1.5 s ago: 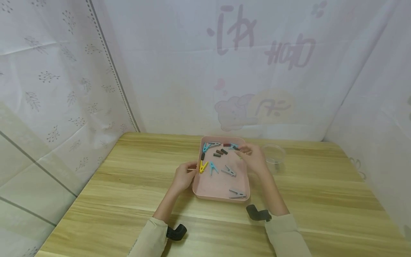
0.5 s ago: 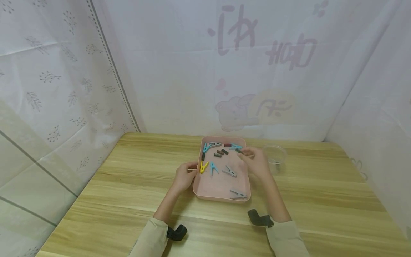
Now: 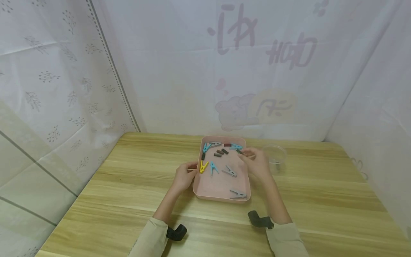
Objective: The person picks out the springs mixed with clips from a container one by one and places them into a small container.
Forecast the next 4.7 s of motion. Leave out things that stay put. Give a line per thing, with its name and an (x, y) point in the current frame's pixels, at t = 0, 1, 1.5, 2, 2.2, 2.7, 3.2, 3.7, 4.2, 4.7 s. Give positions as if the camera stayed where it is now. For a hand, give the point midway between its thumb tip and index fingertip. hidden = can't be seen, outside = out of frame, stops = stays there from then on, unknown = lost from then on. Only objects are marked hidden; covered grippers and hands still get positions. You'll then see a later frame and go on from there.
small dark metal spring: (240, 151) (241, 151) (243, 151) (246, 149) (248, 148) (253, 147) (256, 147) (260, 147) (263, 147) (267, 147)
right hand: (248, 153) (250, 153) (252, 152) (255, 151) (257, 151) (262, 150) (265, 150) (268, 149) (272, 150) (275, 149)

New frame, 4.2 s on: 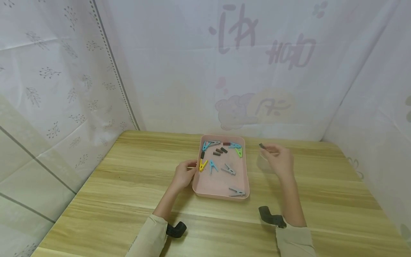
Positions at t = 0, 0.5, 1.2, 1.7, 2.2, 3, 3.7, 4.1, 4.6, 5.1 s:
small dark metal spring: (262, 146) (266, 146) (271, 147) (274, 147) (276, 149) (272, 150) (271, 150) (266, 170) stops
right hand: (271, 148) (274, 148) (279, 148) (283, 149) (284, 151) (281, 152) (280, 152) stops

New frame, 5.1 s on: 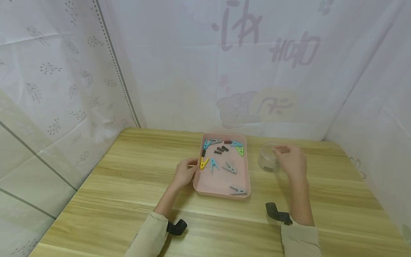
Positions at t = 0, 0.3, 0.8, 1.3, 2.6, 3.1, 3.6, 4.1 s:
right hand: (282, 148) (281, 147) (280, 145) (276, 144) (262, 141) (257, 141) (254, 140) (248, 140)

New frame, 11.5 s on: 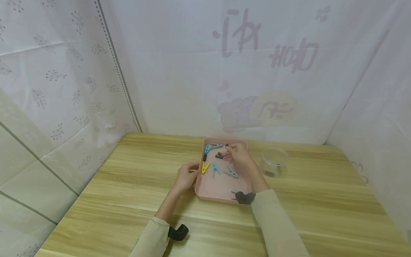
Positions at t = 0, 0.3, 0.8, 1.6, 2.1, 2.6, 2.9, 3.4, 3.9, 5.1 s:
small dark metal spring: (227, 146) (227, 145) (228, 145) (229, 145) (230, 145) (231, 145) (232, 145) (235, 146) (237, 147) (242, 149)
right hand: (233, 149) (234, 148) (235, 146) (235, 146) (237, 147) (238, 147) (239, 147) (242, 147) (244, 148) (248, 150)

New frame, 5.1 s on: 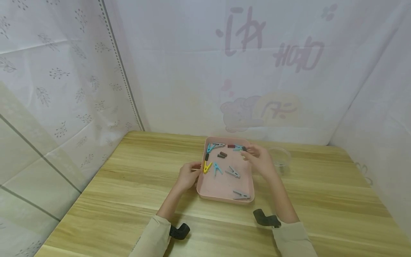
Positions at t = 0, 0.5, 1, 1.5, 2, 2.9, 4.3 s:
small dark metal spring: (244, 148) (246, 150) (247, 151) (252, 150) (257, 149) (265, 149) (278, 151)
right hand: (250, 150) (253, 151) (254, 152) (259, 151) (264, 150) (271, 150) (285, 151)

